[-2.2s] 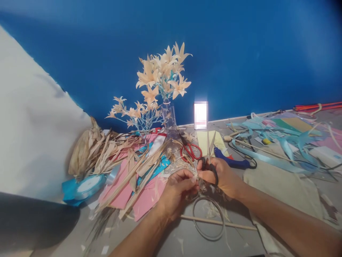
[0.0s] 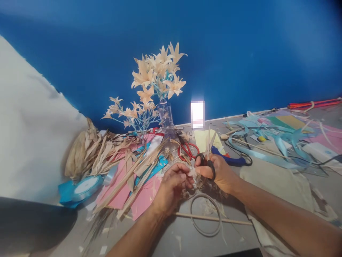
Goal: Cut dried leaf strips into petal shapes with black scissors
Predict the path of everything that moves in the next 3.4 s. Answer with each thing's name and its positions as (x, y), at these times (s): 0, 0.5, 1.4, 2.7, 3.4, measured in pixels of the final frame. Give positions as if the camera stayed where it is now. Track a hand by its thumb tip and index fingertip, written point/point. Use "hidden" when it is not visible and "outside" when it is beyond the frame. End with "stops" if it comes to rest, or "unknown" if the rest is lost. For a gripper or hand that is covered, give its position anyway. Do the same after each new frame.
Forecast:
black scissors: (206, 160) (206, 162) (203, 164) (188, 181) (189, 179)
small dried leaf piece: (192, 172) (193, 174) (191, 176) (177, 162) (177, 162)
left hand: (189, 177)/(188, 174) (188, 177)/(189, 179) (190, 175)/(191, 179) (178, 165)/(178, 171) (179, 165)/(178, 170)
right hand: (195, 172)/(198, 167) (195, 172)/(197, 172) (193, 175)/(196, 175) (185, 190)/(194, 201) (186, 187)/(196, 201)

